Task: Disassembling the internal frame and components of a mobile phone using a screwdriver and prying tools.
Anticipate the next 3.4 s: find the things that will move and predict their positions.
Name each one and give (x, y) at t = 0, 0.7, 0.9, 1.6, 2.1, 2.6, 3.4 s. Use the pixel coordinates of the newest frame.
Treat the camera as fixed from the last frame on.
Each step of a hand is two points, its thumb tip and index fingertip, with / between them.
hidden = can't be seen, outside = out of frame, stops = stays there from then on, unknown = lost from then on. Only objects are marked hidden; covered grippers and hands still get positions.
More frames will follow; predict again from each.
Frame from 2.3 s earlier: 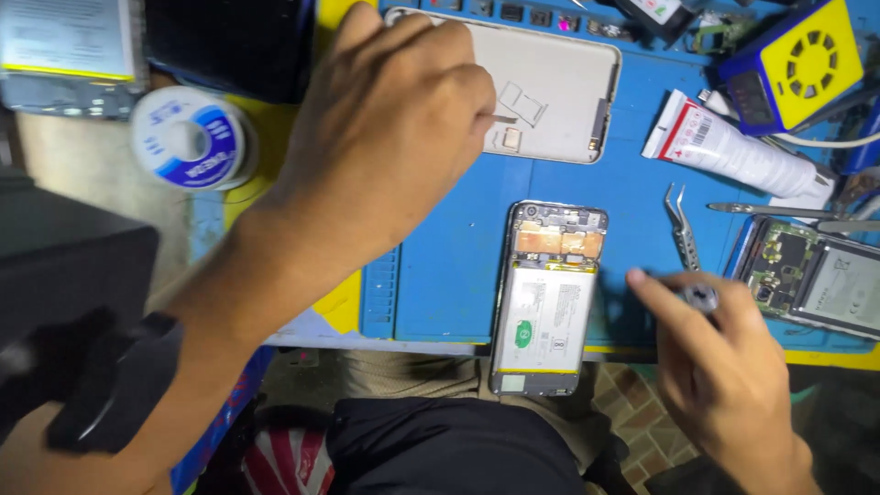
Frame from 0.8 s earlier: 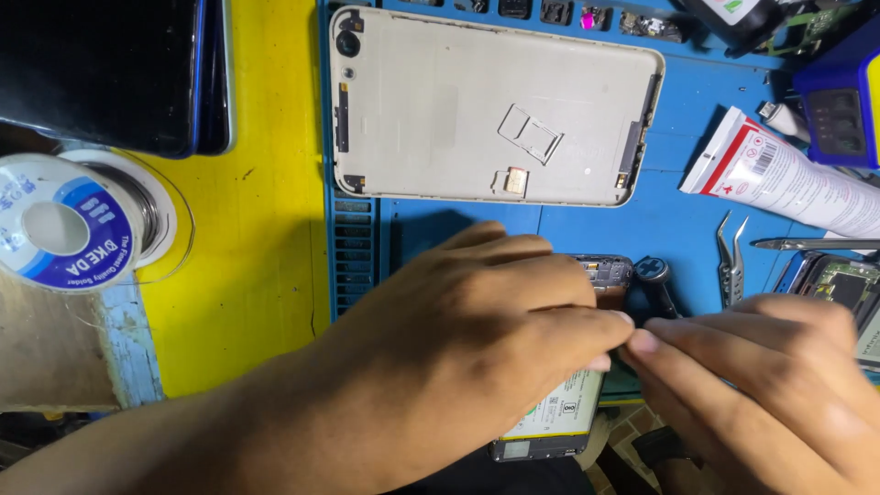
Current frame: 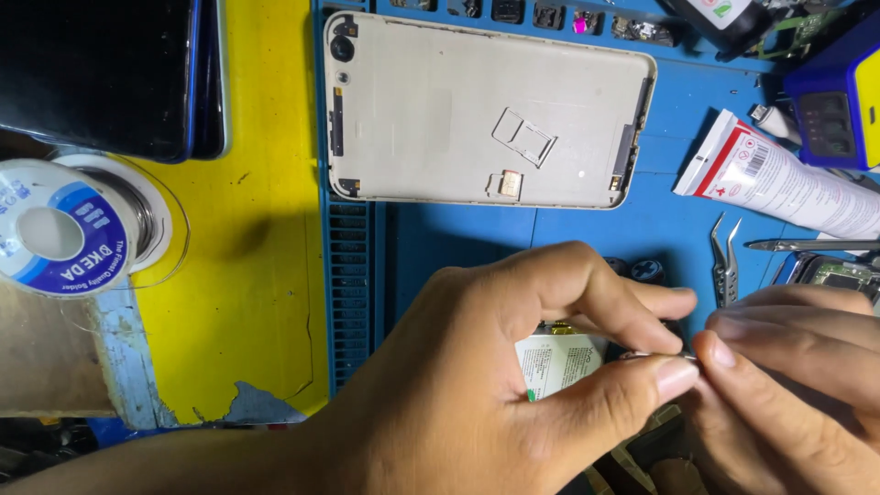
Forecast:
small metal connector bracket: (653, 356) (574, 313) (574, 310) (592, 311) (597, 316) (596, 315) (558, 340)
left hand: (675, 376)/(661, 346) (545, 292)/(516, 312) (537, 295)/(509, 321) (562, 365)/(543, 310) (563, 364)/(540, 314) (567, 331)/(543, 312) (437, 262)/(405, 332)
right hand: (683, 374)/(709, 338) (600, 352)/(600, 310) (603, 348)/(600, 312) (628, 356)/(625, 310) (619, 370)/(609, 330) (623, 373)/(605, 326) (661, 322)/(690, 292)

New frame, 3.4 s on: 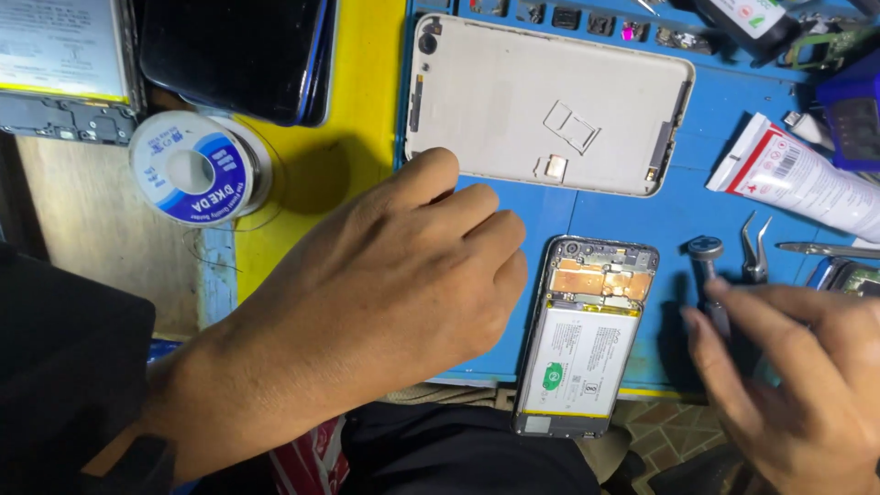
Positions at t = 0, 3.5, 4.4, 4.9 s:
silver precision screwdriver: (711, 282) (716, 421) (733, 429) (741, 394)
left hand: (484, 225)/(451, 284) (597, 283)/(556, 304) (654, 270)/(622, 290) (616, 283)/(586, 304)
right hand: (688, 311)/(718, 283) (747, 458)/(726, 422) outside (768, 444)/(750, 383)

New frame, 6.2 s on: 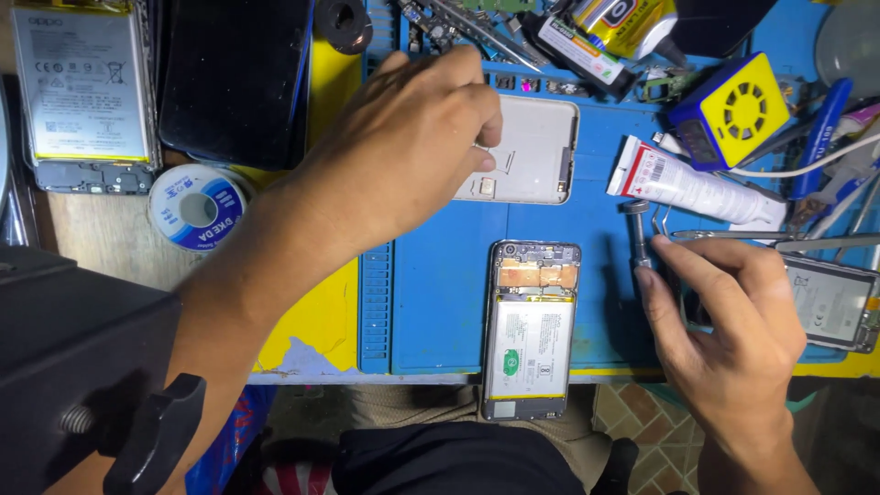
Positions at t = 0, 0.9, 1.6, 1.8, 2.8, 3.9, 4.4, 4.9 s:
opened phone with exposed battery: (531, 330) (531, 330) (531, 330) (531, 330) (531, 330) (525, 328) (528, 341) (677, 393)
beige phone back cover: (506, 148) (506, 148) (506, 148) (506, 148) (506, 148) (466, 151) (472, 155) (494, 339)
SIM card tray: (500, 159) (500, 159) (500, 159) (495, 158) (444, 236) stops
SIM card in adapter: (484, 187) (484, 187) (484, 187) (484, 187) (465, 187) (427, 249) stops
left hand: (484, 165)/(485, 142) (526, 176)/(533, 203) (466, 161)/(473, 160) (470, 150)/(478, 156) (459, 173)/(456, 185) (396, 228)/(401, 95) (411, 229)/(401, 80) (435, 395)/(431, 294)
right hand: (650, 264)/(667, 240) (637, 271)/(652, 245) (639, 300)/(658, 283) (630, 311)/(643, 293) (612, 317)/(622, 310) (557, 387)/(508, 378) (550, 392)/(516, 356) (667, 442)/(665, 371)

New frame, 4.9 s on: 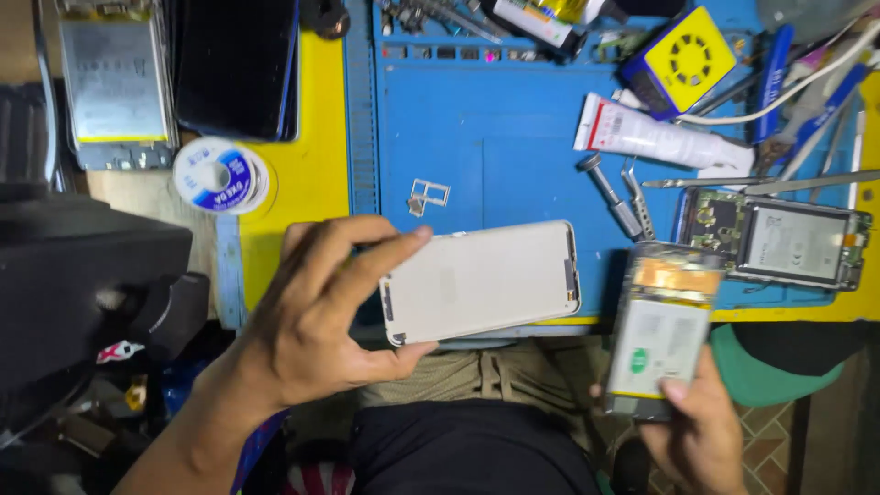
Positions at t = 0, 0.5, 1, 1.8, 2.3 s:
opened phone with exposed battery: (663, 331) (694, 273) (692, 274) (724, 330) (717, 326)
beige phone back cover: (480, 282) (484, 281) (484, 276) (511, 267) (500, 273)
left hand: (430, 338)/(414, 230) (439, 338)/(425, 244) (440, 340)/(423, 237) (564, 292)/(544, 315) (559, 291)/(538, 311)
right hand: (661, 385)/(659, 323) (693, 332)/(689, 269) (711, 326)/(690, 267) (767, 370)/(717, 310) (767, 370)/(707, 302)

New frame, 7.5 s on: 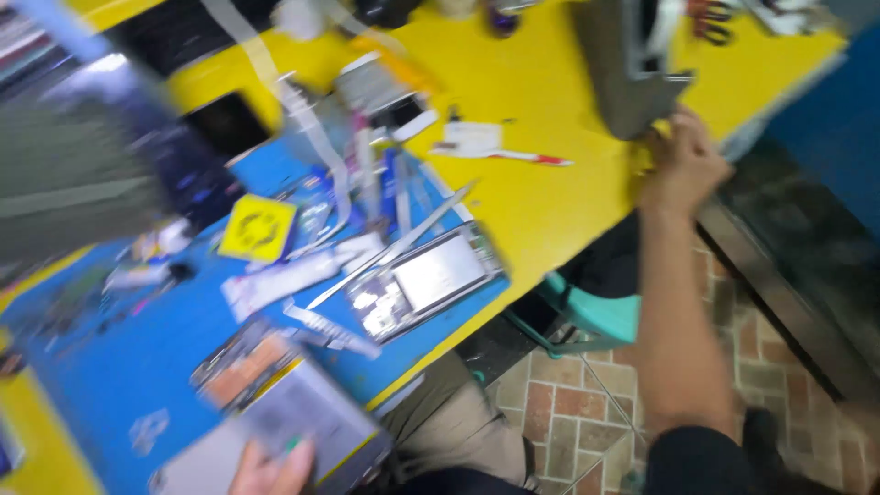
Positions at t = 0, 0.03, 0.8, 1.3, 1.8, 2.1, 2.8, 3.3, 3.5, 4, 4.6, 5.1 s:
opened phone with exposed battery: (291, 406) (299, 410) (271, 446) (280, 442) (274, 443) (276, 447) (308, 440) (427, 371) (404, 349) (318, 328) (310, 311) (312, 312)
beige phone back cover: (206, 465) (206, 465) (206, 465) (206, 465) (206, 465) (206, 465) (206, 465) (206, 465) (206, 465) (211, 458) (194, 470) (117, 482)
left hand: (307, 441)/(302, 419) (308, 442)/(305, 415) outside/(288, 449) outside/(282, 461) outside/(296, 473) outside/(298, 480) outside/(296, 481) outside outside/(175, 481) outside/(188, 443) outside/(135, 460) outside/(71, 455)
right hand: (675, 120)/(681, 108) (673, 122)/(678, 114) outside outside outside outside/(369, 479) (389, 466)/(376, 418) (441, 380)/(418, 371) (426, 354)/(393, 349) (336, 341)/(311, 322) (312, 333)/(314, 296) (311, 340)/(315, 301)

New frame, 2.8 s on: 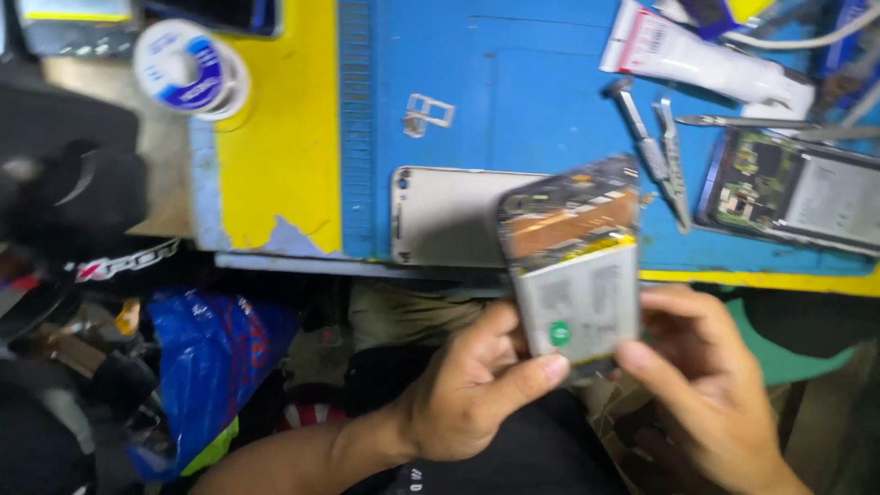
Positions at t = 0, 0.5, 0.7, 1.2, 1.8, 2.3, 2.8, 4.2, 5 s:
opened phone with exposed battery: (573, 271) (737, 301) (753, 265) (733, 170) (747, 141) (748, 144) (713, 143) (566, 219) (526, 222)
beige phone back cover: (461, 217) (461, 217) (461, 217) (486, 211) (488, 213) (489, 169) (495, 149) (464, 185) (454, 225)
left hand: (558, 369)/(573, 308) (531, 336)/(527, 302) (450, 295)/(441, 208) (467, 283)/(465, 176) (443, 302)/(431, 153) (458, 284)/(406, 91) (471, 250)/(452, 87) (482, 286)/(478, 131) (469, 294)/(470, 123)
right hand: (627, 355)/(639, 301) (777, 329)/(701, 289) (812, 297)/(716, 250) (812, 212)/(690, 151) (825, 181)/(707, 122) (800, 187)/(695, 128) (700, 241)/(668, 112) (587, 293)/(567, 212) (559, 305)/(534, 229)

